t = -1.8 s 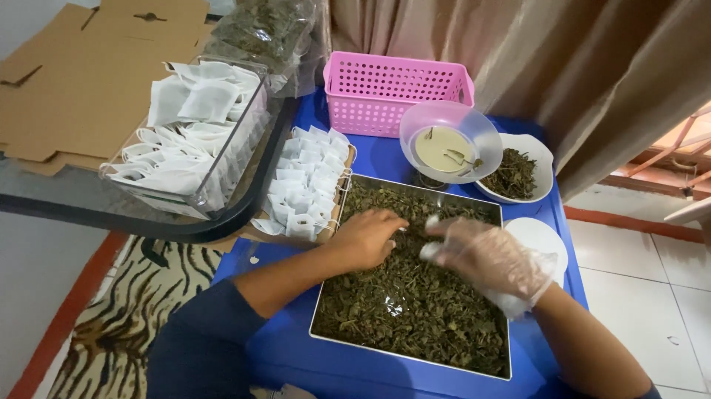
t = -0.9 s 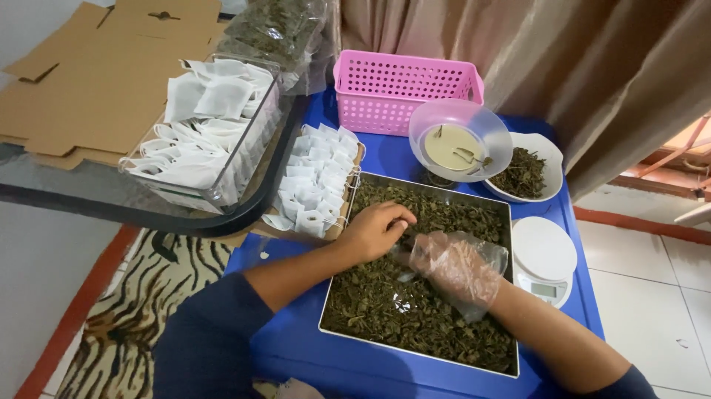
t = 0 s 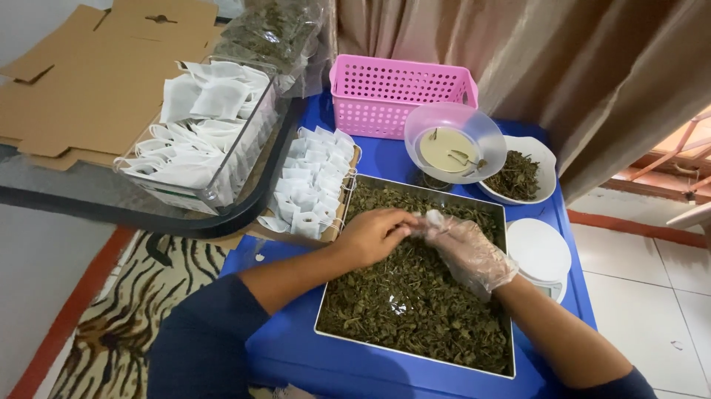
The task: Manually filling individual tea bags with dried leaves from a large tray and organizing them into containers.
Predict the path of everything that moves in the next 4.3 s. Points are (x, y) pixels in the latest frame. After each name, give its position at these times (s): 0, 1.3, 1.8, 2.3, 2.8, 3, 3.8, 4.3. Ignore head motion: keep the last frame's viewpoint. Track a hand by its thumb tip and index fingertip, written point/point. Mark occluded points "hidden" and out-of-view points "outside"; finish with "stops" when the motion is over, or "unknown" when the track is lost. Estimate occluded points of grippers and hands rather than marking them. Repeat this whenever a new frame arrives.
left hand: (408, 231)/(415, 226) (396, 237)/(404, 223) (408, 239)/(409, 230) (396, 214)/(403, 206) (394, 205)/(402, 197) (393, 204)/(403, 197) (404, 258)/(405, 222) (401, 234)/(410, 213)
right hand: (413, 231)/(411, 226) (418, 236)/(421, 233) (458, 201)/(461, 209) (393, 282)/(391, 263) (383, 326)/(366, 294) (374, 329)/(347, 303) (434, 255)/(403, 217) (426, 288)/(397, 251)

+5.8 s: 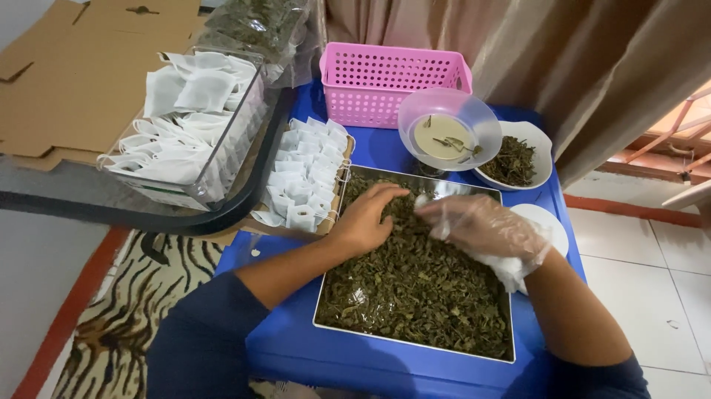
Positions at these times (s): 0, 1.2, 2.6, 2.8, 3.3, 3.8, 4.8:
clear plastic bowl: (450, 130) (450, 130) (450, 130) (450, 130) (450, 130) (450, 130) (437, 173)
left hand: (390, 218)/(409, 190) (401, 212)/(410, 205) (397, 222)/(402, 219) (398, 222)/(402, 219) (397, 222)/(402, 219) (397, 222)/(402, 218) (397, 215)/(399, 182)
right hand: (434, 233)/(415, 216) (416, 246)/(411, 246) (419, 237)/(416, 240) (434, 225)/(429, 230) (414, 227)/(417, 226) (447, 208)/(452, 207) (466, 164)/(470, 164)

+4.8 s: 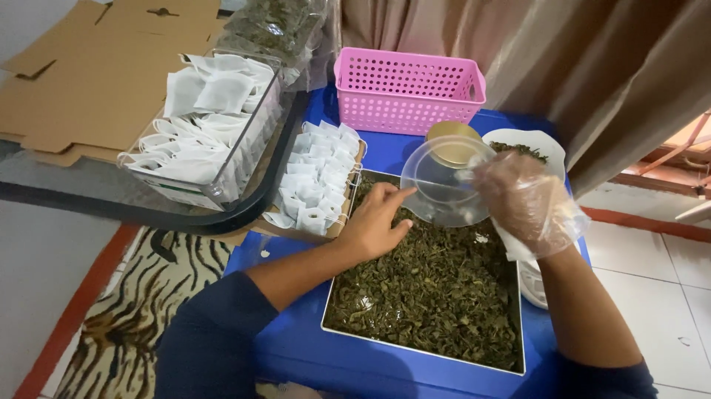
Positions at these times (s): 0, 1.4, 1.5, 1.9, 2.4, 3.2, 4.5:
clear plastic bowl: (450, 182) (462, 133) stops
left hand: (409, 222)/(411, 190) (406, 225)/(411, 184) (406, 227)/(411, 186) (406, 227)/(411, 186) (407, 228)/(412, 189) (401, 236)/(411, 223) (404, 224)/(410, 220)
right hand: (480, 173)/(483, 174) (430, 216)/(444, 216) (431, 220)/(435, 220) (432, 212)/(435, 212) (470, 147)/(476, 141) (433, 239)/(424, 225) (421, 239)/(424, 237)

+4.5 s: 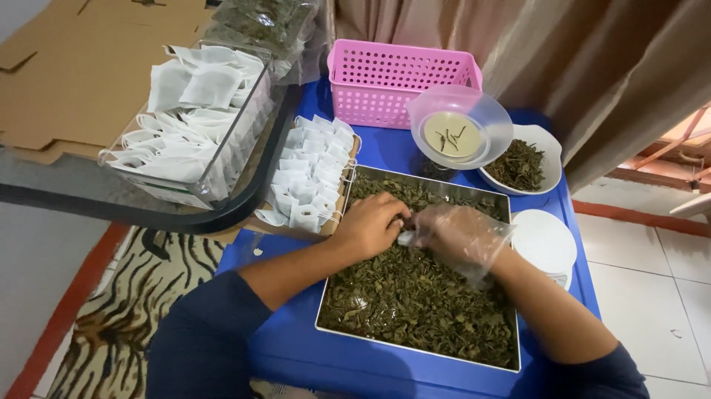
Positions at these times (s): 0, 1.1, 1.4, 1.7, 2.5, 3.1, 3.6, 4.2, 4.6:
left hand: (400, 222)/(406, 218) (403, 216)/(409, 207) (401, 214)/(409, 204) (396, 207)/(407, 196) (401, 207)/(407, 197) (397, 207)/(408, 193) (397, 218)/(408, 204) stops
right hand: (417, 237)/(420, 234) (408, 238)/(420, 238) (409, 221)/(427, 213) (403, 217)/(411, 217) (412, 219)/(411, 211) (406, 215)/(408, 205) (409, 209)/(408, 200) (450, 170)/(453, 175) (465, 192)/(454, 192)

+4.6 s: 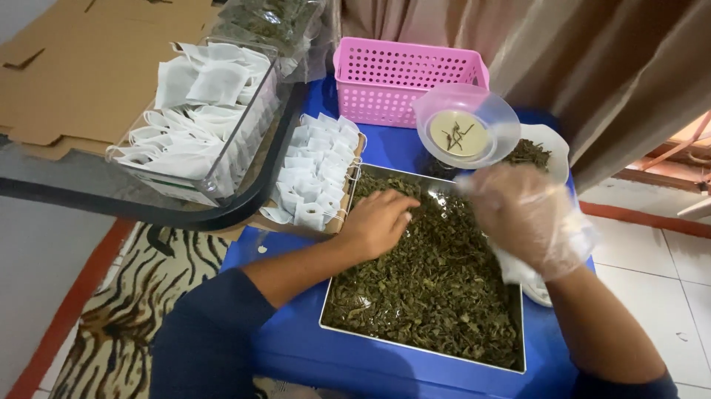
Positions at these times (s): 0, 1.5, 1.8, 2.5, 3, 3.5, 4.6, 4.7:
left hand: (406, 216)/(417, 204) (404, 198)/(413, 197) (403, 198)/(414, 197) (404, 206)/(412, 198) (404, 206)/(412, 200) (408, 213)/(413, 210) (400, 215)/(408, 207) (399, 224)/(406, 214)
right hand: (472, 192)/(461, 191) (426, 247)/(422, 243) (417, 238)/(402, 240) (404, 240)/(399, 241) (408, 224)/(410, 226) (408, 219)/(414, 218) (451, 180)/(459, 182) (457, 168)/(464, 169)

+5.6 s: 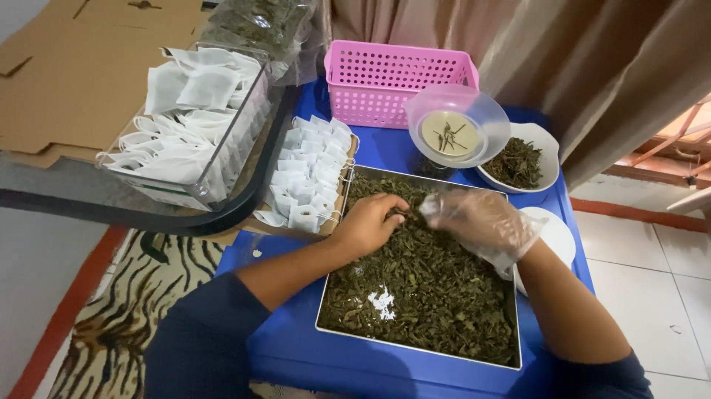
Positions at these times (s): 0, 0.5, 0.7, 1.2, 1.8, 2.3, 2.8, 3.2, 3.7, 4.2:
left hand: (400, 213)/(405, 207) (402, 217)/(404, 204) (398, 215)/(403, 204) (399, 215)/(407, 203) (415, 262)/(421, 230) (403, 247)/(422, 231) (388, 219)/(403, 199) (396, 216)/(407, 204) (401, 211)/(404, 195) (395, 213)/(401, 201)
right hand: (419, 224)/(426, 216) (408, 220)/(414, 214) (402, 223)/(413, 217) (410, 219)/(416, 212) (435, 202)/(437, 194) (464, 155)/(465, 148) (416, 206)/(418, 200) (401, 214)/(404, 207) (402, 211)/(402, 202) (409, 212)/(419, 208)

